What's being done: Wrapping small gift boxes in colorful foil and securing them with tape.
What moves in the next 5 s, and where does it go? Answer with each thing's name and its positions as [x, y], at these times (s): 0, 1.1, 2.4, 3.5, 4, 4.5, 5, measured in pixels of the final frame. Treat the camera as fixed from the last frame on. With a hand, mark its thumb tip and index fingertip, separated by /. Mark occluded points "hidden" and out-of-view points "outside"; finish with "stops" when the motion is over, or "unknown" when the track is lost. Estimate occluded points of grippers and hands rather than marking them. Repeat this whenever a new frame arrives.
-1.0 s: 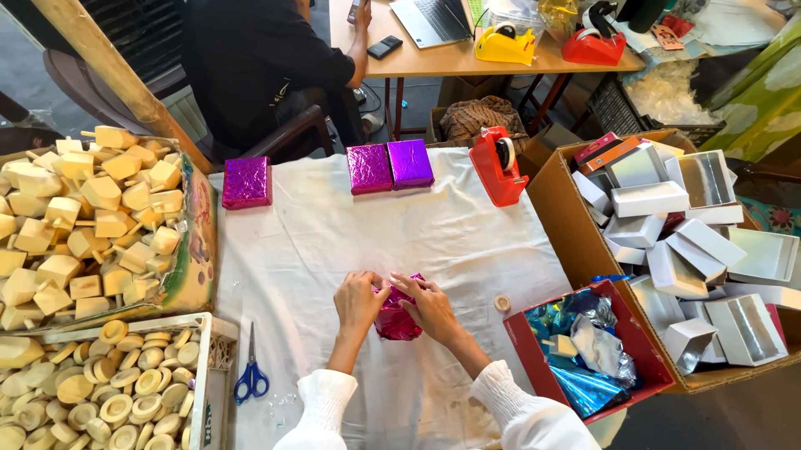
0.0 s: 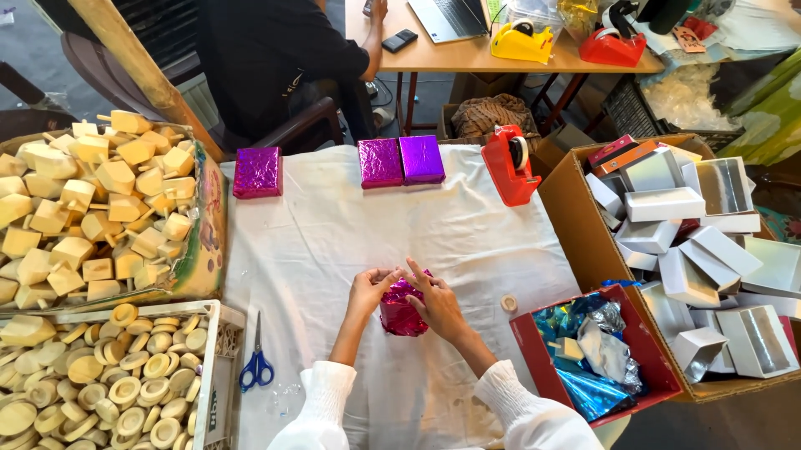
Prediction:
left hand: [397, 271]/[399, 271] [394, 283]/[391, 279] [392, 275]/[390, 273] [402, 290]/[396, 266] stops
right hand: [406, 297]/[412, 258] [410, 297]/[401, 271] [407, 295]/[401, 265] [405, 295]/[409, 256] [406, 296]/[405, 263] [405, 282]/[406, 264] [406, 278]/[408, 264]

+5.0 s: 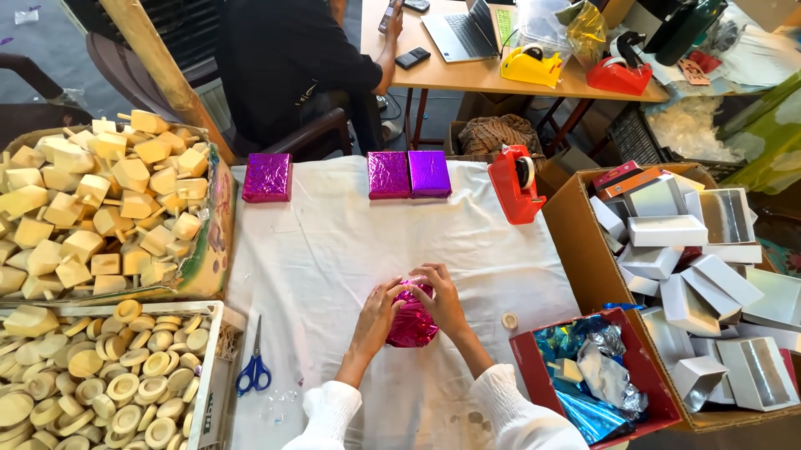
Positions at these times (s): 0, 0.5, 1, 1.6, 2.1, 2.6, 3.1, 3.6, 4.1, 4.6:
left hand: [402, 302]/[404, 282] [403, 301]/[403, 283] [403, 300]/[403, 282] [402, 298]/[392, 266] [401, 295]/[390, 272] [402, 299]/[392, 277] [401, 299]/[394, 282] [402, 298]/[392, 281] stops
right hand: [411, 286]/[413, 272] [412, 286]/[415, 280] [410, 287]/[414, 281] [424, 279]/[428, 278] [416, 302]/[413, 302] [415, 300]/[413, 303] [413, 298]/[414, 305] [429, 313]/[433, 325] [406, 336]/[415, 298] [405, 314]/[409, 289]

